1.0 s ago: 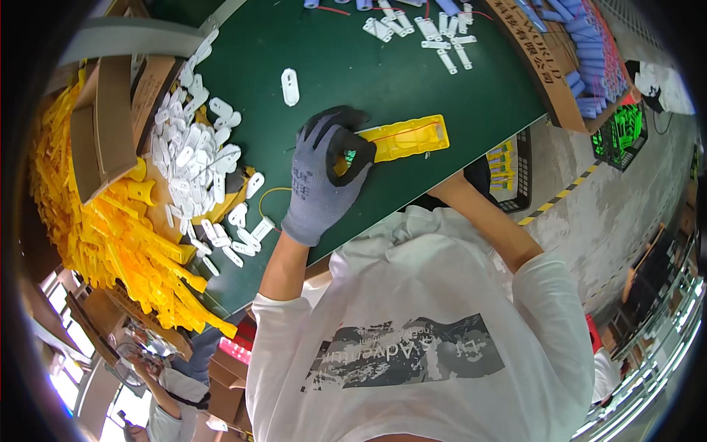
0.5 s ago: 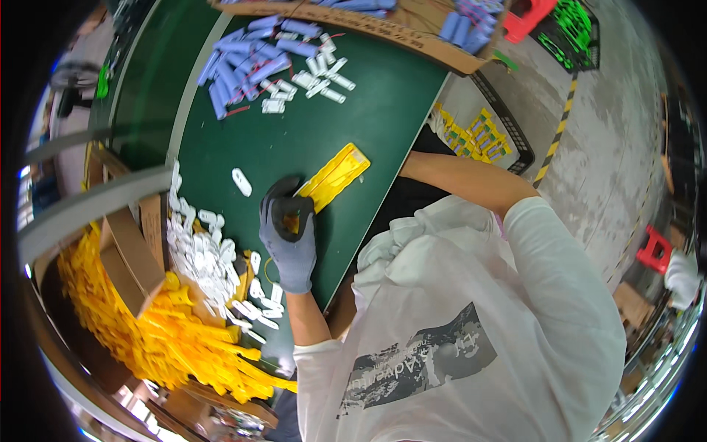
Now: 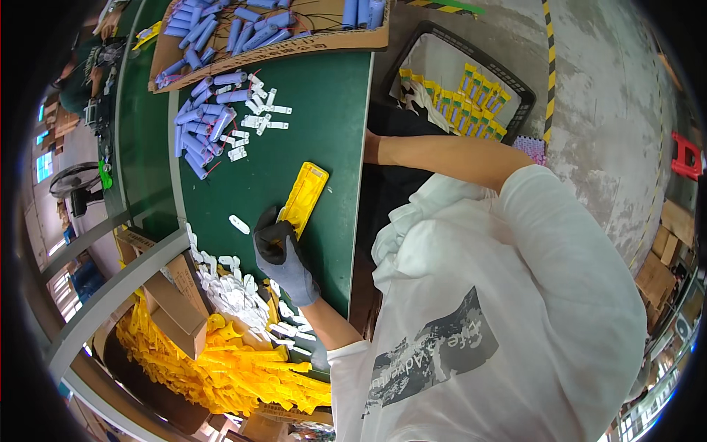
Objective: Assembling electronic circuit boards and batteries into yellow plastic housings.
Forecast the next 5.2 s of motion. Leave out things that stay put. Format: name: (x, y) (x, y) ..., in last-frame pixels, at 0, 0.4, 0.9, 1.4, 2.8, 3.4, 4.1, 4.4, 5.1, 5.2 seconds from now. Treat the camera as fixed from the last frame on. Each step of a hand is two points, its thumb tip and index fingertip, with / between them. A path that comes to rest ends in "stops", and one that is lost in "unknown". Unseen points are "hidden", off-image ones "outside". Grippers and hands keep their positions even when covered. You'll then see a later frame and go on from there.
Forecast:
yellow plastic housing with green circuit board: (302, 201) (308, 197) (309, 200) (312, 206) (307, 210) (317, 202) (297, 205) stops
blue cylindrical battery with wires: hidden hidden (408, 230) (280, 216) (314, 194) (316, 200) (296, 204) stops
small white plastic clip: hidden hidden hidden hidden hidden hidden (275, 114) (308, 111) (308, 176) (311, 179)
left hand: (286, 226)/(284, 225) (296, 227)/(291, 224) (306, 221)/(297, 222) (311, 219)/(300, 222) (311, 224)/(300, 225) (321, 220)/(301, 213) (306, 223)/(280, 214) (301, 223)/(257, 211) (299, 222)/(266, 210) (299, 221)/(268, 210)
right hand: (337, 144)/(325, 131) (355, 148)/(343, 139) (352, 169)/(364, 180) (258, 172)/(251, 170) (326, 186)/(309, 190) (285, 151)/(277, 145) (283, 112)/(281, 106) (299, 105)/(300, 101) (306, 162)/(300, 162) (309, 166)/(304, 167)

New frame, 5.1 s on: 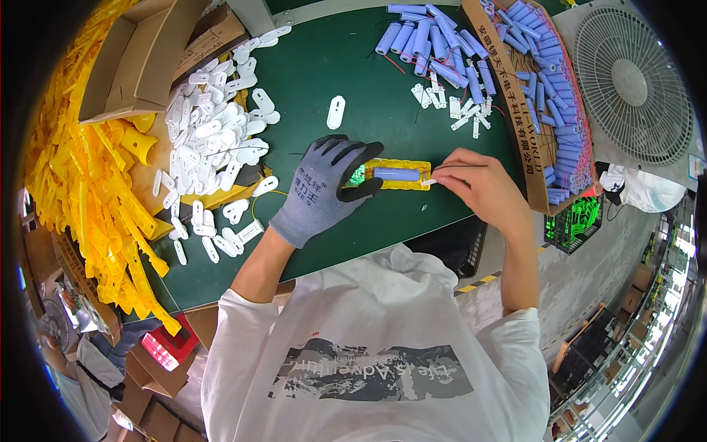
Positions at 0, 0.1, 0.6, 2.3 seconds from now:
left hand: (375, 186)/(380, 147) (376, 186)/(381, 149) (382, 189)/(382, 155) (389, 186)/(390, 161)
right hand: (445, 180)/(441, 172) (442, 183)/(435, 176) (439, 181)/(433, 166) outside

